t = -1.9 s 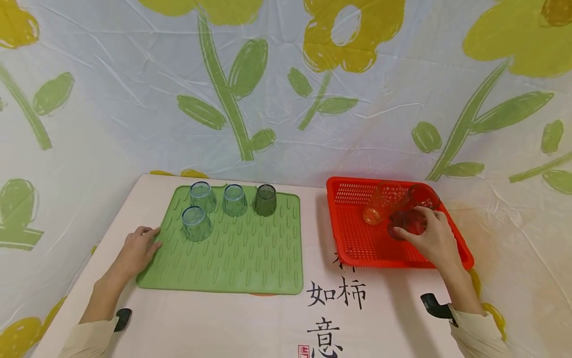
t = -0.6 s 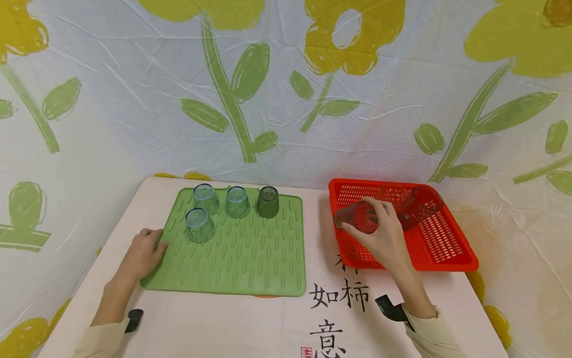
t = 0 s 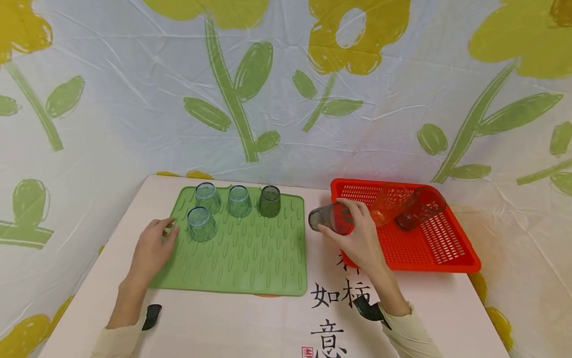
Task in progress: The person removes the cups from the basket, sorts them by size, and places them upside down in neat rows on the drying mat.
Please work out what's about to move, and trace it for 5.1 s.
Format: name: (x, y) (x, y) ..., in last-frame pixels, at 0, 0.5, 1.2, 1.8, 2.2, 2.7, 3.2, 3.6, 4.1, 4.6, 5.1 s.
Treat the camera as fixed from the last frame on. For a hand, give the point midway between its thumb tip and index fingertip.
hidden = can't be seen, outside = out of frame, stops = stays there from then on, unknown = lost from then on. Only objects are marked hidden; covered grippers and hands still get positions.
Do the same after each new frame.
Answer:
small dark gray glass: (331, 219) (309, 221) (283, 228) (274, 229) (272, 229) (272, 230) (267, 228) (263, 229) (259, 224) (253, 218) (243, 216)
left hand: (175, 226) (201, 218) (245, 219) (257, 224) (258, 222) (263, 218) (271, 220) (268, 221) (248, 221) (222, 217) (191, 218)
right hand: (330, 215) (309, 217) (281, 224) (273, 225) (274, 225) (271, 231) (267, 230) (261, 229) (256, 223) (251, 217) (242, 214)

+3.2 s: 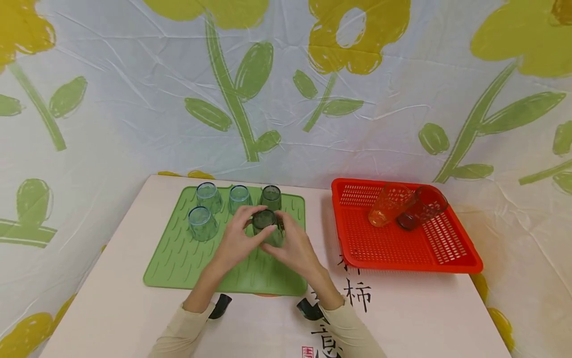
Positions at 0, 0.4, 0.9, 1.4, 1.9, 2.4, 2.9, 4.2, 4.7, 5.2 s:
small dark gray glass: (267, 228) (264, 228) (260, 223) (253, 218) (244, 215) (239, 217) (237, 223) (234, 223) stops
left hand: (271, 220) (268, 221) (249, 221) (222, 216) (192, 217) (180, 227) (172, 237) (164, 241) stops
right hand: (267, 230) (261, 229) (257, 222) (252, 216) (242, 213) (238, 214) (235, 219) (232, 220) stops

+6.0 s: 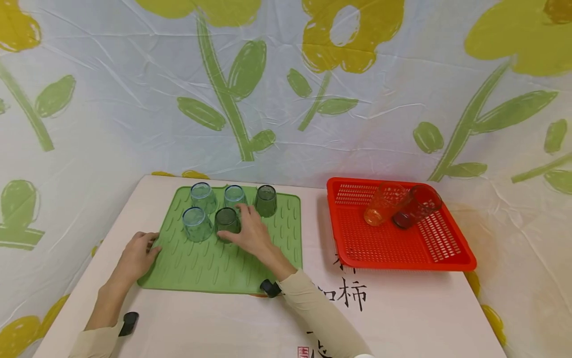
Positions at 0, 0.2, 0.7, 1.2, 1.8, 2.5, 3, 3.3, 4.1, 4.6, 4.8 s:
right hand: (228, 219) (232, 217) (249, 214) (273, 204) (313, 189) (366, 182) (380, 187) (382, 191) (382, 198) stops

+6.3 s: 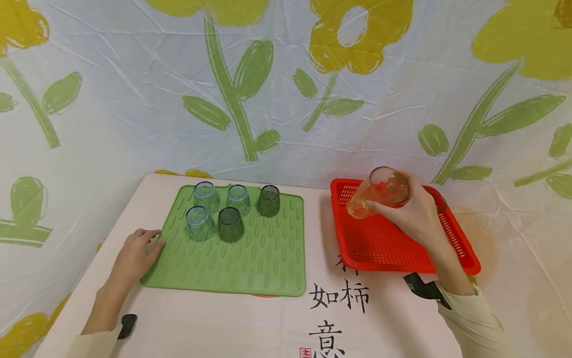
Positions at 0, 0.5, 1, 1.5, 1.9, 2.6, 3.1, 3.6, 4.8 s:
tall yellow glass: (376, 194) (362, 201) (342, 213) (320, 218) (300, 223) (281, 226) (281, 227) (278, 234) (273, 239)
left hand: (160, 239) (165, 230) (184, 222) (222, 216) (248, 222) (271, 235) (267, 235) (258, 229) (280, 231)
right hand: (383, 188) (366, 198) (348, 209) (327, 213) (307, 219) (291, 222) (298, 219) (294, 238) (275, 237)

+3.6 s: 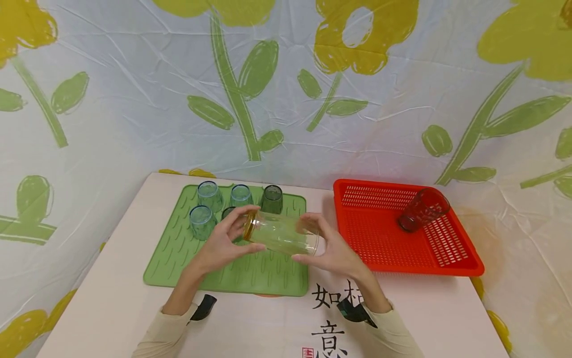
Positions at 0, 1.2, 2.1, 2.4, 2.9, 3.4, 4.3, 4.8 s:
tall yellow glass: (282, 234) (276, 238) (276, 242) (271, 246) (260, 250) (247, 248) (215, 247) (200, 243)
left hand: (261, 229) (284, 231) (238, 222) (219, 222) (187, 218) (170, 219) (164, 229) (165, 230)
right hand: (297, 238) (278, 236) (277, 237) (272, 242) (260, 245) (248, 242) (213, 242) (198, 237)

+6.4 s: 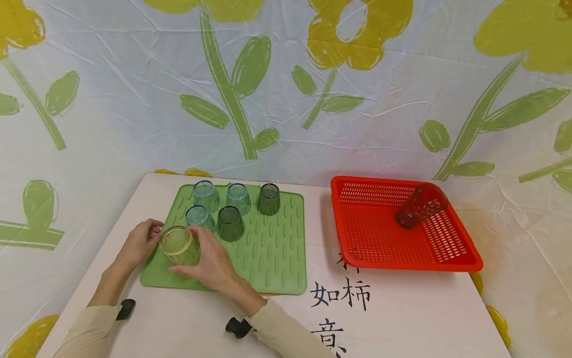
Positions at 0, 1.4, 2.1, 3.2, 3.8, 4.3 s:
right hand: (177, 249) (202, 245) (243, 224) (313, 190) (363, 177) (405, 175)

